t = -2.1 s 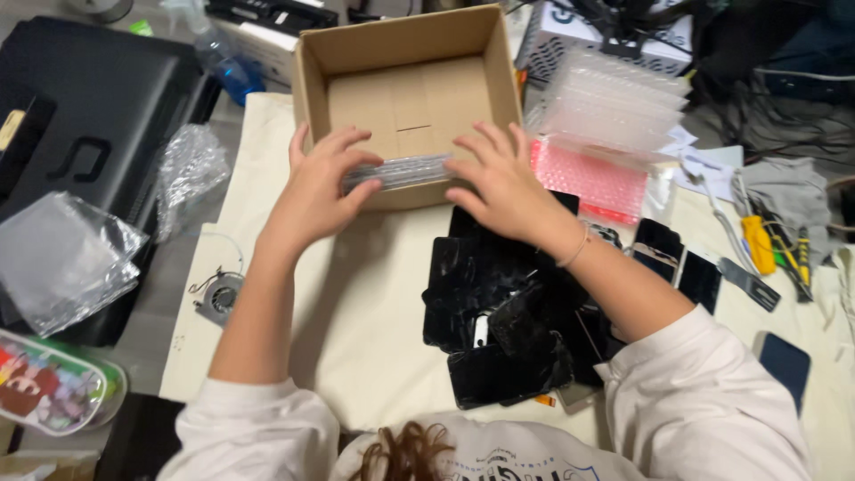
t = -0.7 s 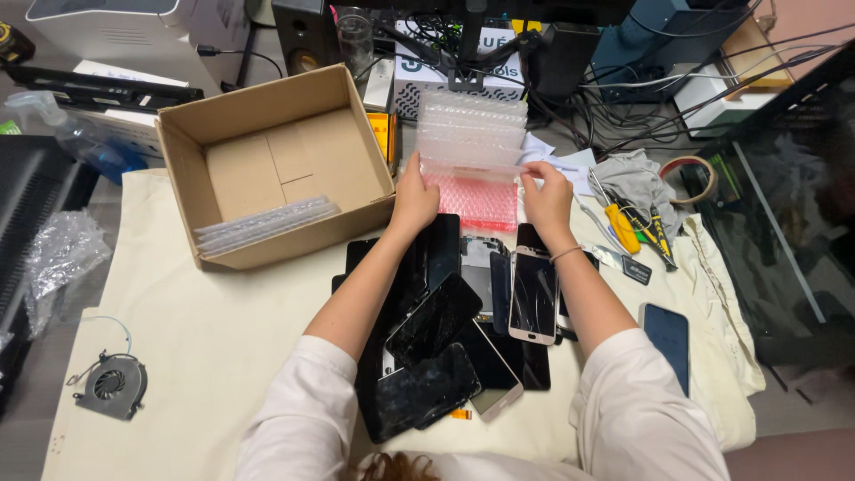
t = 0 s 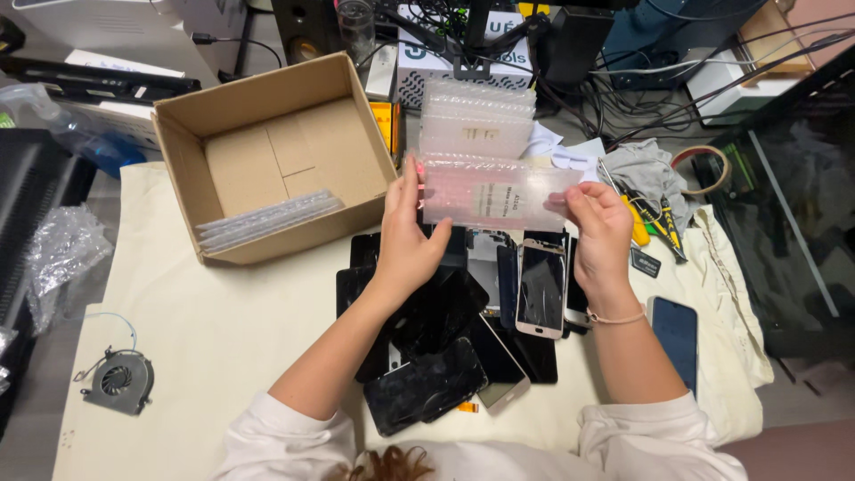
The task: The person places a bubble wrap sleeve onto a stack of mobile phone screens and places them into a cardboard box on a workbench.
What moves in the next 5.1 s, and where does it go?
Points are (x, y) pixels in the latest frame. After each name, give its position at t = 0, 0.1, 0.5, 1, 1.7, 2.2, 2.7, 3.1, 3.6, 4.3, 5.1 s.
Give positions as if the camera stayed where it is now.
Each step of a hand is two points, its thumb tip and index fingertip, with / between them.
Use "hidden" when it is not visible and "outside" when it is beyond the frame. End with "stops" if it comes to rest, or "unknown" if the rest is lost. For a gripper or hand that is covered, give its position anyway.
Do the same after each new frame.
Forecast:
clear bubble wrap sleeve with white label: (494, 195) (490, 223) (456, 315) (391, 317) (360, 310) (362, 299) (404, 312) (410, 315) (424, 325) (410, 295) (397, 334)
black phone screen with grey metal back: (444, 307) (444, 307) (444, 307) (444, 307) (440, 325) (503, 328) (554, 302) (544, 319) (530, 327) (513, 327) (493, 331)
left hand: (445, 222)/(409, 156) (447, 246)/(406, 177) (474, 359)/(501, 272) (443, 357)/(422, 269) (408, 338)/(396, 268) (395, 307)/(394, 253) (426, 323)/(443, 273) (428, 322)/(450, 271) (446, 348)/(468, 282) (410, 313)/(433, 275) (457, 359)/(425, 281)
right hand: (571, 188)/(580, 189) (558, 214)/(554, 206) (525, 332)/(496, 282) (526, 304)/(527, 291) (463, 295)/(466, 268) (559, 314)/(563, 301) (615, 312)/(622, 304) (599, 315)/(607, 305) (582, 321)/(591, 309) (575, 344)/(592, 341) (503, 376)/(546, 337)

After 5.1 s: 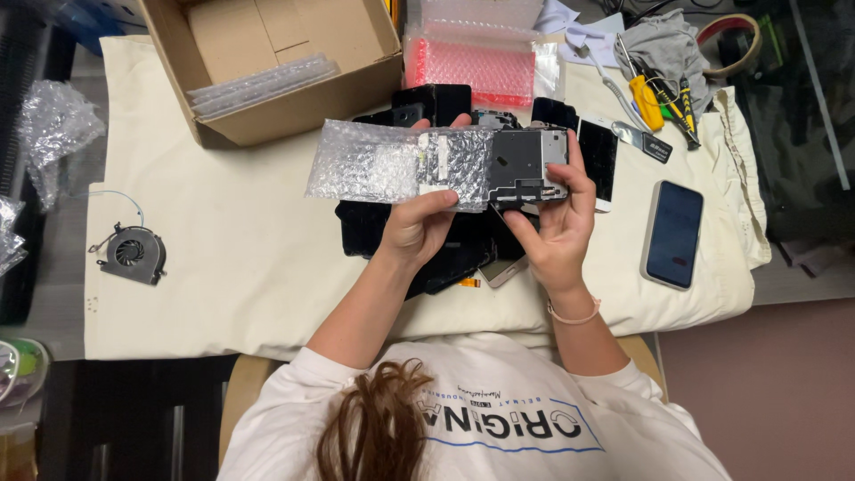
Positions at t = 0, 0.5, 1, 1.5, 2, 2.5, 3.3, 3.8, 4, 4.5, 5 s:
clear bubble wrap sleeve with white label: (399, 166) (403, 170) (412, 175) (421, 180) (414, 175) (430, 161) (456, 170) (460, 173) (474, 186) (473, 176) (269, 53)
black phone screen with grey metal back: (497, 167) (496, 173) (500, 177) (497, 180) (479, 174) (479, 163) (445, 169) (446, 173) (463, 186) (469, 176) (272, 53)
left hand: (460, 196)/(428, 122) (463, 198)/(427, 127) (471, 208)/(435, 131) (484, 217)/(447, 134) (477, 205)/(437, 127) (495, 194)/(456, 114) (527, 210)/(487, 126) (531, 208)/(490, 131) (530, 225)/(486, 145) (397, 145)/(408, 140) (190, 56)/(191, 51)
right hand: (506, 210)/(550, 168) (504, 217)/(551, 168) (525, 194)/(573, 158) (520, 196)/(573, 157) (564, 191)/(560, 172) (561, 180)/(555, 171) (527, 186)/(541, 169) (535, 165)/(570, 134) (511, 192)/(519, 181) (518, 172)/(537, 125) (355, 22)/(350, 15)

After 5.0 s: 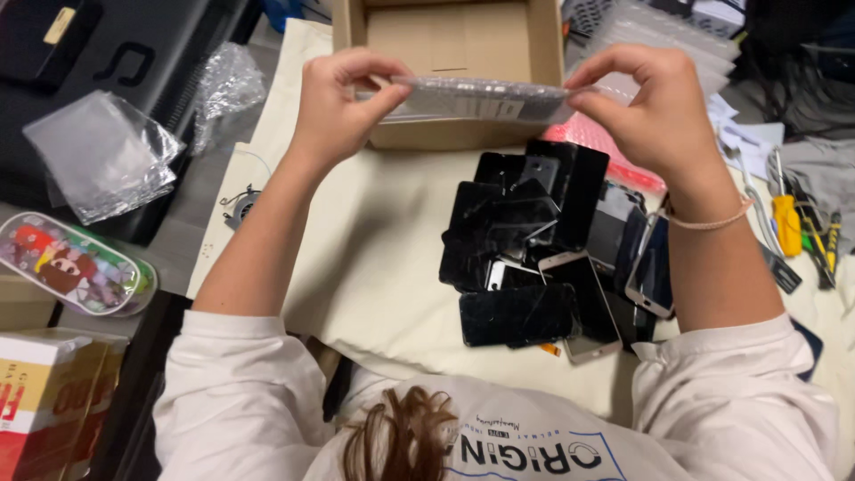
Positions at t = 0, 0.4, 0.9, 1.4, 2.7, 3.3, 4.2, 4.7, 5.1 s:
clear bubble wrap sleeve with white label: (481, 102) (431, 50) (435, 81) (433, 89) stops
black phone screen with grey metal back: (481, 102) (431, 51) (435, 82) (433, 90) hidden hidden hidden hidden hidden
clear bubble wrap sleeve: hidden hidden hidden hidden (663, 99) (682, 118) (546, 266) (555, 284) (534, 246)
left hand: (408, 84)/(411, 80) (366, 47)/(366, 46) (367, 71)/(375, 72) (367, 89)/(371, 92) (596, 96)/(610, 76) (616, 91)/(637, 83) (548, 312)/(606, 251) (552, 329)/(623, 269) (535, 285)/(571, 218)
right hand: (571, 95)/(571, 89) (493, 45)/(497, 44) (483, 72)/(486, 71) (476, 89)/(476, 87) (700, 130)/(728, 105) (732, 144)/(746, 135) (620, 308)/(618, 292) (587, 316)/(591, 290) (666, 289)/(659, 278)

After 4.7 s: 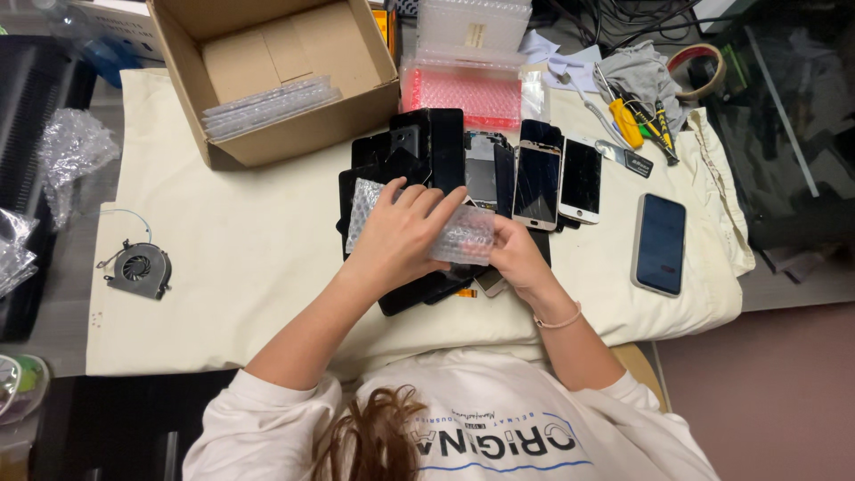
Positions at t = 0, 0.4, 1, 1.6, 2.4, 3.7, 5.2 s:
clear bubble wrap sleeve: (422, 224) (389, 197) (381, 191) (373, 192) (408, 184) (404, 179) (458, 150)
cracked black phone screen with orange flex cable: (425, 287) (425, 287) (425, 287) (421, 272) (552, 202) (555, 185) (530, 171)
left hand: (440, 267)/(464, 189) (409, 233)/(405, 159) (404, 224)/(394, 156) (393, 224)/(380, 156) (451, 233)/(420, 146) (425, 221)/(434, 150) (465, 226)/(346, 178)
right hand: (457, 241)/(457, 221) (519, 199)/(513, 193) (452, 273)/(478, 249) (460, 258)/(470, 251) (594, 209)/(604, 201) (601, 210)/(606, 192) (574, 197)/(584, 181)

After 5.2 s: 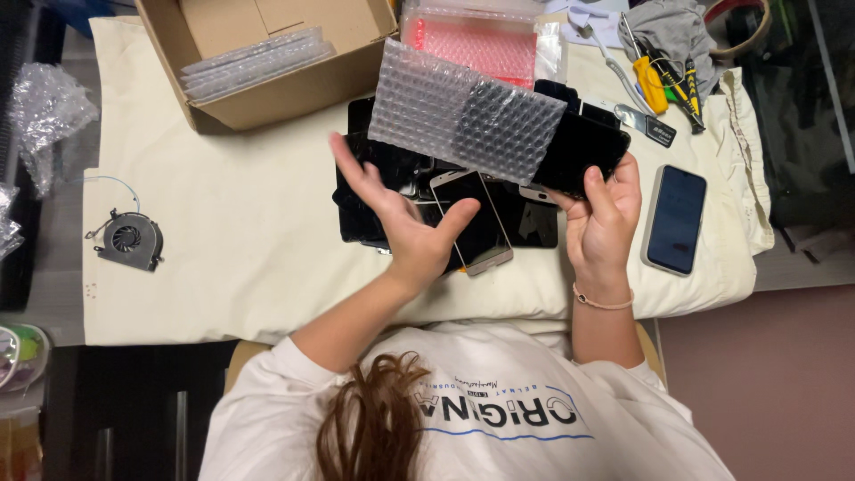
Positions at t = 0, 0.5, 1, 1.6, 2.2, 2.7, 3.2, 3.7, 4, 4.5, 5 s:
clear bubble wrap sleeve: (465, 112) (421, 163) (425, 166) (443, 174) (453, 179) (469, 182) (475, 156) (443, 127) (333, 63) outside (254, 34)
cracked black phone screen with orange flex cable: (544, 138) (514, 178) (506, 174) (472, 178) (453, 181) (465, 182) (474, 156) (442, 127) (329, 61) outside (251, 31)
left hand: (470, 203)/(340, 146) (441, 190)/(438, 96) (465, 212)/(435, 108) (485, 223)/(459, 119) (500, 230)/(475, 125) (486, 243)/(497, 156) (406, 127)/(410, 106) (359, 110)/(362, 103) (222, 46)/(226, 46) (140, 5)/(140, 2) (180, 40)/(183, 41)
right hand: (591, 167)/(603, 149) (557, 195)/(567, 196) (591, 187)/(587, 161) (560, 195)/(566, 157) (538, 192)/(561, 154) (512, 196)/(526, 178) (537, 169)/(551, 140) (527, 111)/(525, 108) (411, 13)/(414, 9) outside (305, 9)/(309, 8)

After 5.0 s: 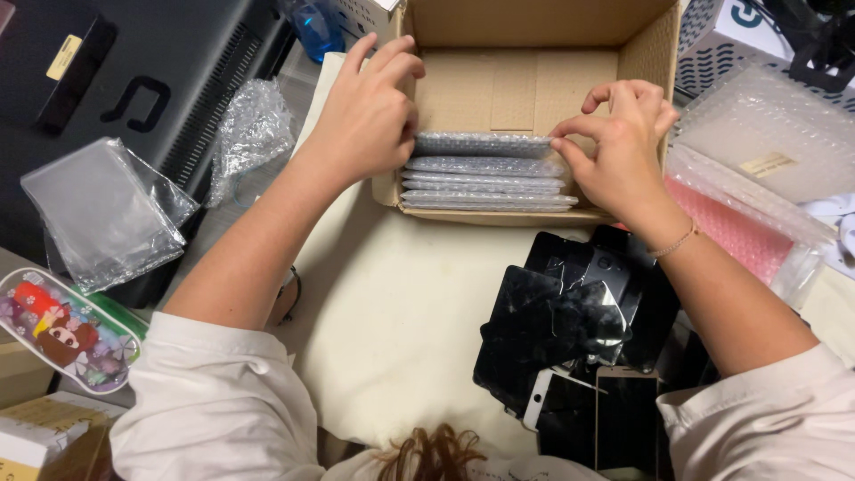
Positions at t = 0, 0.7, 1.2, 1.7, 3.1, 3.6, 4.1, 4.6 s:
clear bubble wrap sleeve: (482, 143) (478, 164) (455, 154) stops
cracked black phone screen with orange flex cable: (482, 143) (478, 164) hidden hidden hidden hidden hidden hidden
clear bubble wrap sleeve: hidden hidden (793, 222) (776, 210) outside outside outside outside
left hand: (408, 129)/(409, 128) (400, 151)/(393, 160) (551, 231)/(555, 231) (676, 207)/(671, 215) (711, 397)/(712, 384) outside (681, 467)/(777, 421) (622, 453)/(738, 418)
right hand: (550, 141)/(555, 142) (549, 165)/(544, 164) (613, 285)/(607, 273) (743, 282)/(754, 255) (839, 448)/outside (790, 474)/(772, 442) outside (719, 459)/(740, 453)

